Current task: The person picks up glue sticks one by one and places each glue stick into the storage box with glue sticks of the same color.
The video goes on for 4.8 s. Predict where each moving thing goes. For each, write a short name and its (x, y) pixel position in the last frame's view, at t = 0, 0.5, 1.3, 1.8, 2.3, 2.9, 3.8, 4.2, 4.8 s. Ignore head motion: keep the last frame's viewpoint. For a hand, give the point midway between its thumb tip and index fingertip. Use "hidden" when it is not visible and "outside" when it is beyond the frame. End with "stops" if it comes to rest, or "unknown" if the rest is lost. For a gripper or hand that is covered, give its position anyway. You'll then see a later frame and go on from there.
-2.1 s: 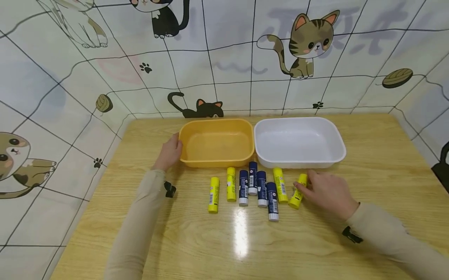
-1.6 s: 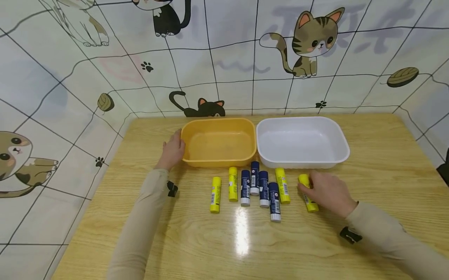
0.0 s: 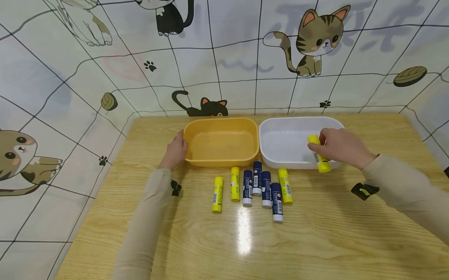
yellow glue stick: (319, 153) (315, 139) (321, 136) (322, 141) (322, 145) (329, 144) stops
right hand: (319, 148) (316, 135) (320, 135) (323, 137) (323, 138) (318, 130) (292, 153) (288, 172) (291, 184)

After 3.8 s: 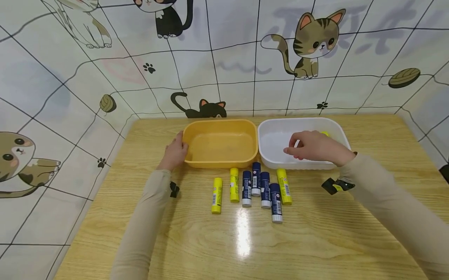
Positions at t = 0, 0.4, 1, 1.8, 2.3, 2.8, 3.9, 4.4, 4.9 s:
yellow glue stick: (284, 186) (284, 186) (284, 186) (284, 186) (286, 187) (290, 186) (305, 171) (307, 159) (309, 147)
right hand: (291, 153) (287, 172) (290, 184) (287, 184) (287, 184) (290, 183) (306, 168) (309, 156) (312, 145)

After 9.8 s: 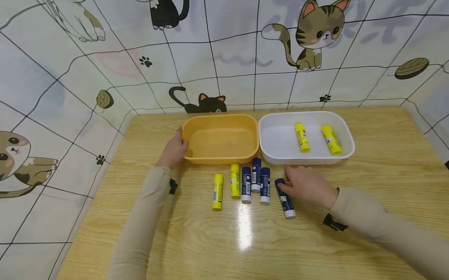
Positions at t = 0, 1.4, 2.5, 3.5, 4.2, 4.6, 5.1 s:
dark blue glue stick: (285, 198) (286, 199) (283, 194) (265, 173) (257, 157) (251, 148) (247, 134)
right hand: (288, 185) (282, 189) (278, 185) (262, 166) (257, 151) (252, 142) (250, 129)

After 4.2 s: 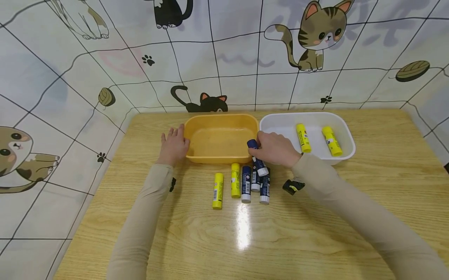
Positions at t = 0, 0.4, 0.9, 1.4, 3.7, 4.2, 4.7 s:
dark blue glue stick: (257, 157) (252, 148) (249, 133) (244, 127) hidden (250, 140) (250, 140)
right hand: (258, 151) (253, 141) (251, 129) (247, 123) unknown

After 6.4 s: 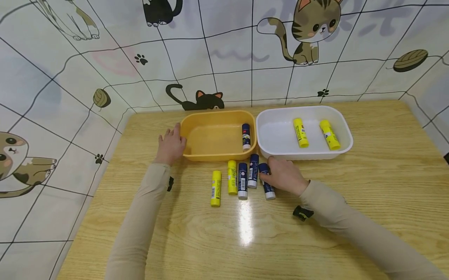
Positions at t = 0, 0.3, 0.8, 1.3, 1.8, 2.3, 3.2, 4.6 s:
dark blue glue stick: (267, 181) (268, 182) (265, 184) (256, 180) (241, 174) (233, 166) (227, 149) (235, 138)
right hand: (267, 173) (268, 174) (263, 171) (254, 170) (241, 167) (233, 159) (227, 143) (237, 132)

